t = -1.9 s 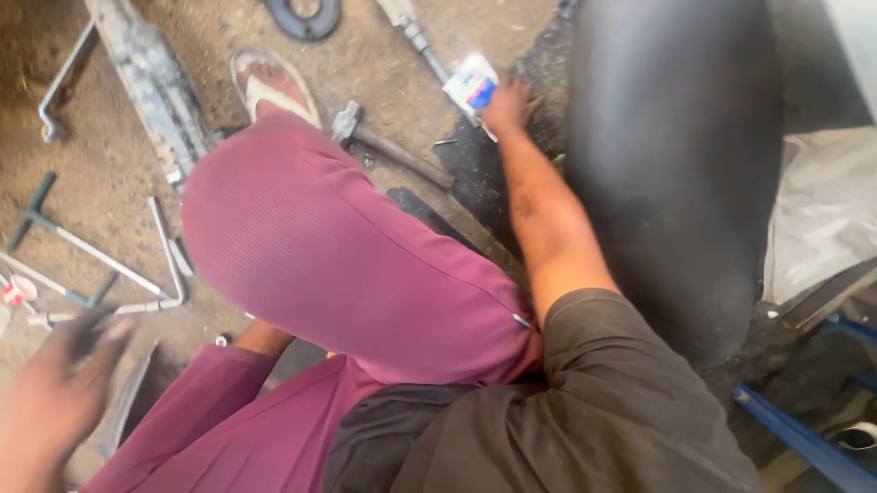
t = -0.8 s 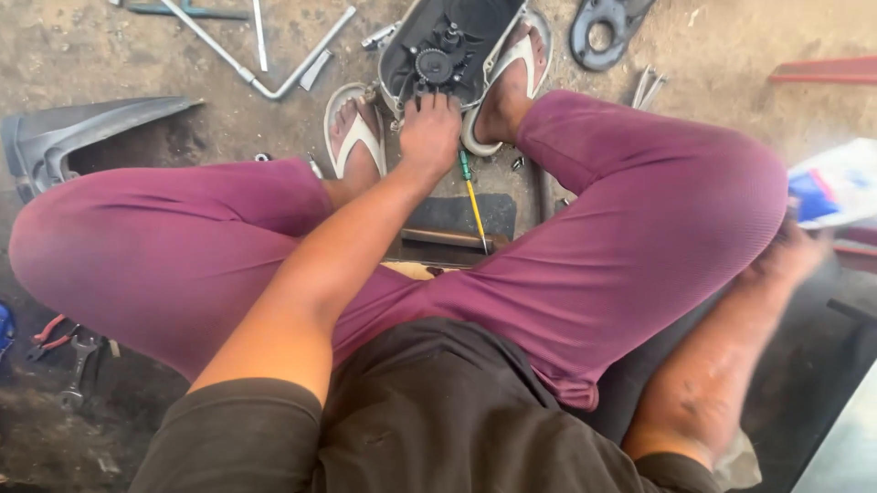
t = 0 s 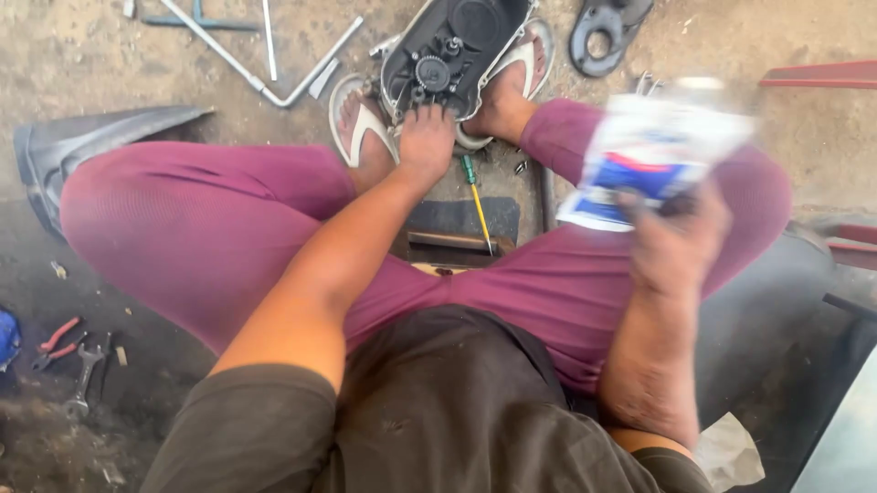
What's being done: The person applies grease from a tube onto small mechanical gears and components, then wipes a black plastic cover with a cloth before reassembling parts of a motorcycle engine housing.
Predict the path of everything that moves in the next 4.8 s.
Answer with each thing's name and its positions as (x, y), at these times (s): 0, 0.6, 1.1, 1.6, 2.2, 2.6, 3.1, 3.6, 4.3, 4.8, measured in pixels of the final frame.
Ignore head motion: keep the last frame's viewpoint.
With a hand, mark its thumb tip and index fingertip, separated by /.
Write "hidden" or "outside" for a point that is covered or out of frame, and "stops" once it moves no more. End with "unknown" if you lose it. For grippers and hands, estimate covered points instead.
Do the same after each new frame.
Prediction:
white and blue grease pouch: (652, 159) (514, 159) (508, 149) (496, 151) (497, 118) (506, 112) (497, 119) (427, 168) (414, 140) (417, 136)
small white pouch cap: (699, 88) (531, 79) (568, 103) hidden hidden hidden (587, 100) (509, 145) hidden hidden
left hand: (447, 135)/(446, 114) (506, 150)/(508, 131) (499, 135)/(495, 107) (498, 140)/(495, 96) (490, 98)/(496, 75) (506, 93)/(505, 78) (496, 93)/(489, 83) (425, 152)/(405, 149) (407, 116)/(400, 112) (410, 111)/(409, 108)
right hand: (620, 189)/(652, 152) (538, 166)/(570, 111) (574, 109)/(587, 83) (570, 115)/(580, 82) (531, 104)/(550, 55) (525, 95)/(539, 56) (521, 101)/(574, 22) (485, 147)/(483, 116) (456, 79)/(450, 61) (461, 97)/(451, 78)

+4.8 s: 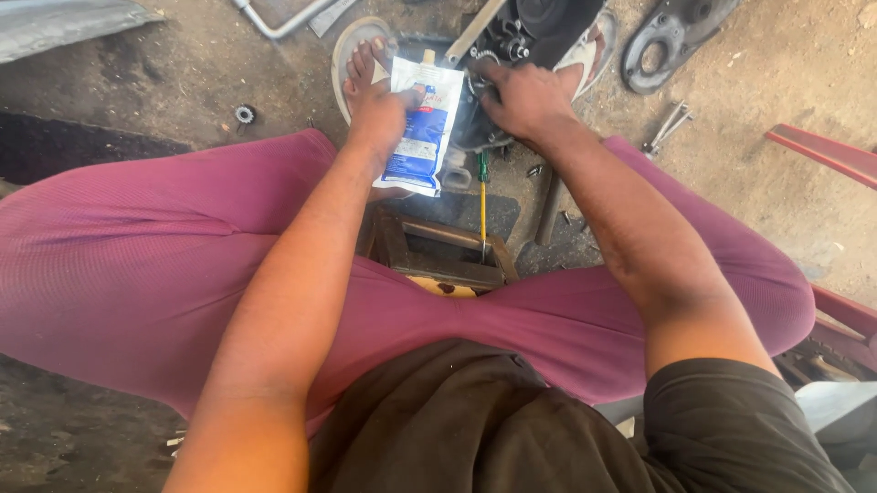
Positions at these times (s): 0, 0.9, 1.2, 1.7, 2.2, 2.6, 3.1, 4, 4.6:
white and blue grease pouch: (418, 126) (414, 169) (419, 177) (431, 174) (436, 177) (441, 174) (440, 176) (435, 164) (437, 168)
left hand: (420, 94)/(417, 81) (416, 139)/(422, 146) (425, 151)/(433, 157) (445, 139)/(433, 120) (463, 146)/(444, 125) (465, 145)/(441, 125) (467, 146)/(444, 122) (461, 131)/(443, 112) (466, 136)/(442, 119)
right hand: (488, 93)/(482, 59) (459, 124)/(485, 46) (477, 113)/(483, 61) (473, 96)/(479, 43) (475, 98)/(465, 56) (493, 82)/(467, 43) (489, 69)/(462, 33) (496, 76)/(472, 47) (476, 69)/(458, 44)

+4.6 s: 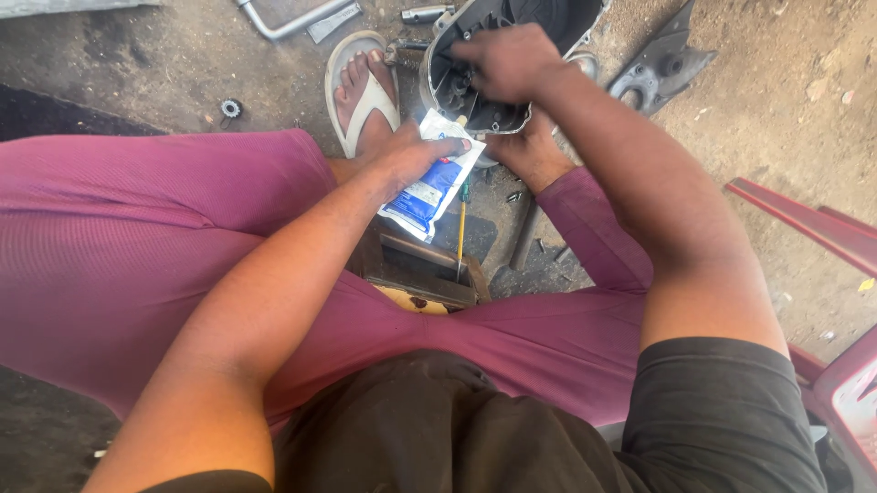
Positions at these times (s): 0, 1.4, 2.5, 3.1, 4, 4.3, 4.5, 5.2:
white and blue grease pouch: (433, 174) (437, 175) (427, 186) (468, 140) (460, 139) (401, 110) (398, 126) (406, 125)
small white pouch cap: hidden hidden hidden hidden (525, 133) (495, 130) hidden hidden
left hand: (466, 145)/(441, 127) (469, 141)/(467, 149) (462, 167)/(458, 147) (482, 115)/(478, 104) (479, 109)/(473, 90) (422, 75)/(405, 46) (419, 93)/(397, 54) (425, 98)/(410, 67)
right hand: (479, 80)/(463, 55) (495, 139)/(486, 91) (493, 116)/(474, 120) (495, 119)/(499, 107) (494, 124)/(521, 91) (526, 84)/(513, 90) (536, 53)/(519, 70) (502, 87)/(508, 52)

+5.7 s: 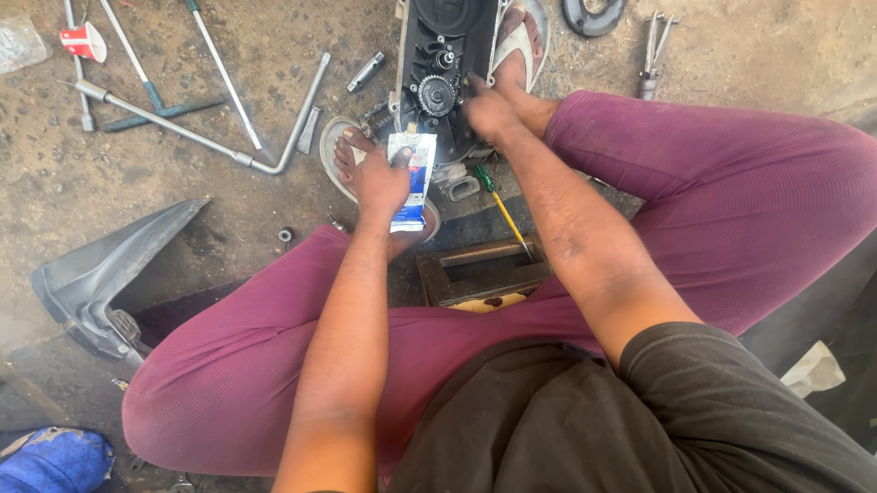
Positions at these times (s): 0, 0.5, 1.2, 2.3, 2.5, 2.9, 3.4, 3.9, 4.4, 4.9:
right hand: (467, 109)/(465, 78) (442, 116)/(469, 75) (453, 125)/(465, 71) (477, 97)/(479, 40) (482, 104)/(486, 55) (477, 106)/(471, 57) (466, 117)/(465, 74) (479, 101)/(474, 55) (476, 117)/(470, 76) (473, 140)/(468, 89)

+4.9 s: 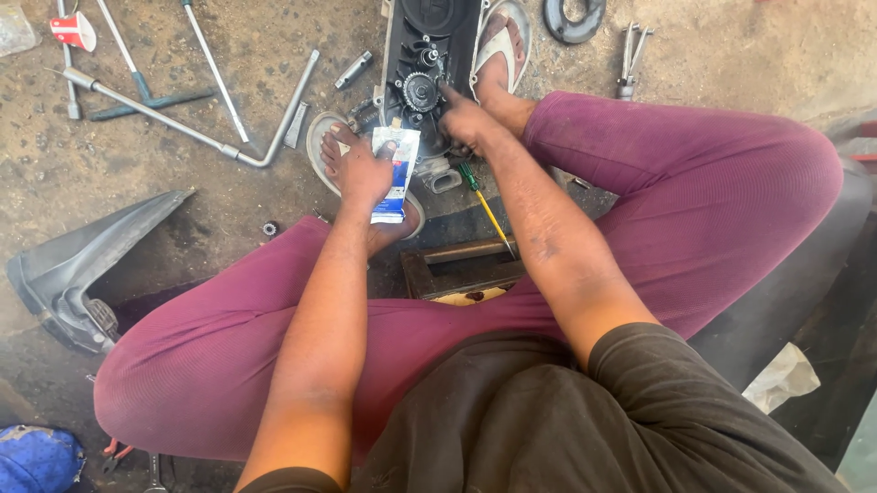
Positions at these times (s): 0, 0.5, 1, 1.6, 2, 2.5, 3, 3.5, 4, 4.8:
white and blue grease pouch: (393, 174) (394, 177) (399, 179) (402, 177) (401, 179) (396, 178) (389, 168) (407, 167) (424, 154) (471, 193)
left hand: (392, 147)/(364, 134) (392, 149)/(365, 135) (392, 151)/(370, 141) (390, 153)/(372, 147) (389, 152)/(372, 148) (387, 149)/(355, 131) (396, 165)/(351, 134) (394, 140)/(389, 136) (415, 129)/(405, 122) (496, 234)/(491, 229)
right hand: (446, 130)/(442, 80) (431, 131)/(439, 84) (447, 116)/(441, 74) (437, 112)/(427, 70) (438, 108)/(416, 72) (455, 115)/(426, 91) (423, 120)/(411, 96) (409, 143)/(413, 114) (433, 140)/(436, 104) (521, 238)/(554, 188)

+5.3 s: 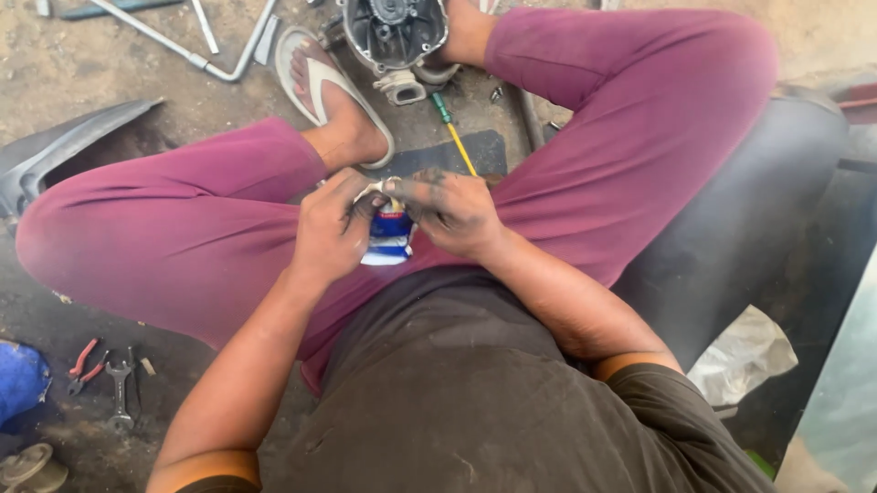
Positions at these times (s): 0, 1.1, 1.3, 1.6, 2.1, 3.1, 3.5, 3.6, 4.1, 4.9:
white and blue grease pouch: (389, 226) (388, 151) stops
small metal pinion gear: (249, 167) (249, 167) (249, 167) (249, 167) (204, 126) (232, 167) (254, 179) (256, 175) (312, 226) (312, 197)
left hand: (375, 198)/(381, 185) (83, 200)/(58, 177) (199, 209)/(190, 210) (241, 169)/(212, 160) (195, 131)/(184, 129) (108, 243)/(61, 280) (134, 251)/(99, 273) (147, 246)/(124, 257) (205, 260)/(135, 271) (237, 244)/(210, 200)
right hand: (409, 205)/(396, 187) (428, 99)/(431, 63) (423, 88)/(420, 49) (418, 68)/(417, 35) (388, 49)/(387, 20) (323, 235)/(262, 154) (323, 322)/(231, 215) (326, 313)/(252, 231) (406, 243)/(316, 245) (370, 269)/(283, 239)

